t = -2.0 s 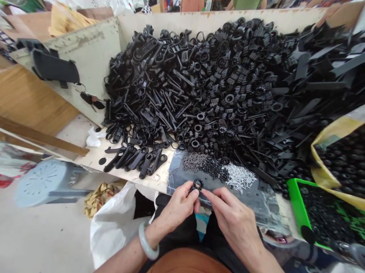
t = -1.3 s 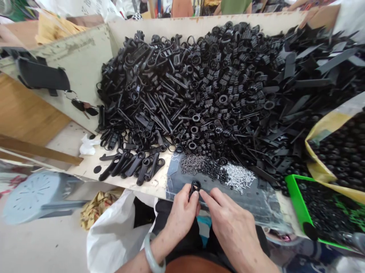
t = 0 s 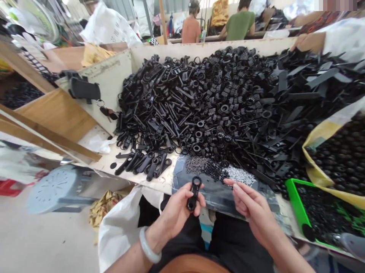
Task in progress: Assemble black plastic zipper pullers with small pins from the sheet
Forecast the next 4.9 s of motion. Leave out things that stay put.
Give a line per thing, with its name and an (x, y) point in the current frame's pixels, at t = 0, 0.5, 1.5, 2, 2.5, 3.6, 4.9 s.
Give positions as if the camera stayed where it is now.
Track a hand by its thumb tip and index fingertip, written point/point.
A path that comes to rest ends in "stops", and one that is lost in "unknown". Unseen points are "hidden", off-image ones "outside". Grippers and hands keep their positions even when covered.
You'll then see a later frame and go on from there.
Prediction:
assembled black plastic puller: (194, 193) (186, 175) (190, 178) (191, 182) (191, 181) (147, 167) hidden
left hand: (197, 192)/(204, 189) (195, 176)/(191, 175) (193, 180)/(196, 172) (196, 177)/(196, 174) (196, 180)/(200, 179) (149, 167)/(150, 170) (123, 159)/(123, 150)
right hand: (232, 185)/(224, 181) (267, 155)/(260, 152) (213, 185)/(210, 185) (197, 193)/(195, 193) (203, 189)/(201, 182) (172, 172)/(168, 158) (144, 150)/(144, 153)

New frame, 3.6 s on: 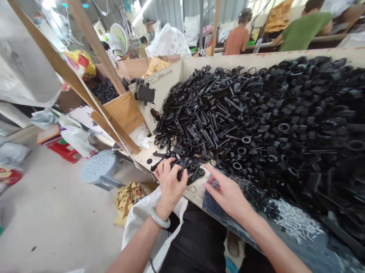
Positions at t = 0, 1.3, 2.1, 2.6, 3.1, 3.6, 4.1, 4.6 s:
flat black ring-ended piece: hidden hidden (192, 157) (209, 178) (235, 202) (216, 186) (213, 185) (213, 185)
left hand: (184, 171)/(184, 173) (159, 156)/(160, 148) (159, 154)/(164, 149) (161, 149)/(162, 150) (170, 150)/(169, 152) (173, 156)/(171, 153) (187, 170)/(181, 156) (183, 169)/(177, 154)
right hand: (206, 182)/(203, 167) (179, 152)/(178, 155) (198, 164)/(196, 165) (217, 187)/(213, 187) (246, 217)/(242, 214) (227, 200)/(221, 199) (171, 145)/(167, 144) (162, 141)/(155, 142)

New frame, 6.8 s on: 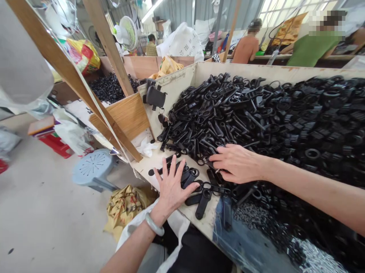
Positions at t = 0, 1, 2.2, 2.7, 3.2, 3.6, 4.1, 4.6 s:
black ring-ended puller half: hidden hidden hidden hidden (310, 246) outside (286, 272) outside
left hand: (194, 181)/(184, 160) (197, 153)/(197, 155) (173, 163)/(173, 155) (185, 174)/(186, 166) (233, 222)/(239, 210) (260, 240)/(259, 225) outside/(292, 266) outside
right hand: (218, 171)/(221, 172) (237, 197)/(235, 188) (242, 185)/(241, 171) (226, 190)/(222, 192) outside outside (325, 241)/(322, 231) outside

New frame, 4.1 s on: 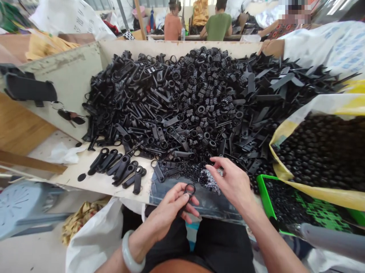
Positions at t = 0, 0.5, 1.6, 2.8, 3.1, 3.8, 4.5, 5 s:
black ring-ended puller half: (186, 197) (185, 205) (192, 212) (204, 225) (203, 227) (201, 227) (198, 218) (186, 216)
matching black puller half: hidden (211, 196) (195, 209) (205, 225) (204, 226) (203, 227) (199, 218) (188, 214)
left hand: (193, 192)/(193, 192) (191, 201)/(195, 194) (198, 216)/(202, 204) (205, 235)/(211, 224) (205, 234)/(210, 226) (206, 237)/(209, 220) (196, 225)/(200, 202) (190, 226)/(188, 215)
right hand: (207, 166)/(209, 161) (206, 193)/(201, 188) (206, 209)/(199, 204) (214, 230)/(205, 214) (213, 232)/(205, 214) (214, 236)/(205, 223) (205, 218)/(199, 210) (195, 213)/(187, 202)

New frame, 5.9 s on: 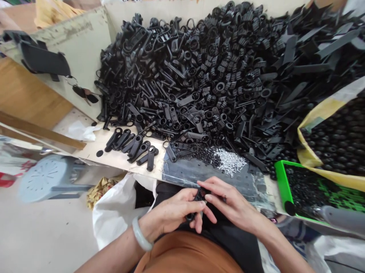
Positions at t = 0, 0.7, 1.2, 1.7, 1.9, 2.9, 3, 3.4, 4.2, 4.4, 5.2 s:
black ring-ended puller half: (197, 202) (181, 164) (183, 152) (179, 143) (181, 143) (178, 173) (178, 171) (184, 173) (191, 181) stops
matching black puller half: (198, 201) (182, 163) (183, 152) (180, 143) (181, 143) (179, 173) (179, 171) (185, 173) (191, 181) stops
small metal spring: hidden hidden hidden hidden hidden hidden (197, 164) (203, 171) (208, 181) stops
left hand: (212, 202)/(212, 203) (187, 165)/(187, 167) (179, 156)/(179, 154) (181, 146)/(178, 146) (179, 146)/(177, 143) (170, 175)/(179, 173) (172, 174)/(179, 172) (200, 171)/(199, 177) (209, 180)/(206, 187) stops
right hand: (207, 195)/(195, 184) (213, 171)/(209, 172) (192, 143)/(192, 137) (195, 154)/(189, 151) (195, 158)/(182, 150) (204, 163)/(202, 164) (202, 163)/(200, 165) (205, 172)/(203, 174) (211, 181)/(208, 183) stops

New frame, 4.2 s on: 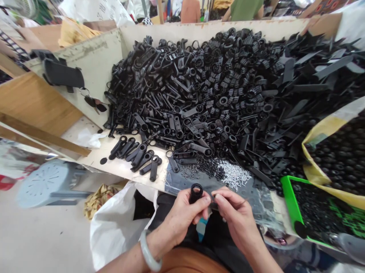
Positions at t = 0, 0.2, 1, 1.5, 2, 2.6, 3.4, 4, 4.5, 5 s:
black ring-ended puller half: (195, 195) (195, 194) (195, 195) (196, 194) (200, 196) (204, 203) (205, 199) (201, 194) (198, 187) (198, 187)
matching black puller half: (196, 195) (195, 194) (196, 195) (197, 194) (200, 196) (206, 202) (206, 199) (203, 194) (199, 187) (198, 187)
thin metal pin tool: hidden hidden hidden (221, 202) (222, 205) (219, 205) (218, 204) (216, 203) (214, 202) (206, 195)
left hand: (215, 195)/(211, 202) (214, 195)/(210, 201) (215, 196)/(211, 201) (214, 195)/(209, 199) (217, 199)/(213, 204) (215, 223)/(212, 206) (211, 217)/(212, 210) (208, 198)/(206, 199) (203, 189)/(203, 189) (203, 189)/(202, 188)
right hand: (217, 196)/(213, 197) (214, 197)/(210, 197) (214, 197)/(212, 197) (217, 202)/(212, 197) (220, 207)/(216, 202) (216, 206)/(214, 203) (211, 201)/(210, 206) (215, 204)/(202, 199) (216, 204)/(213, 195) (214, 200)/(204, 194)

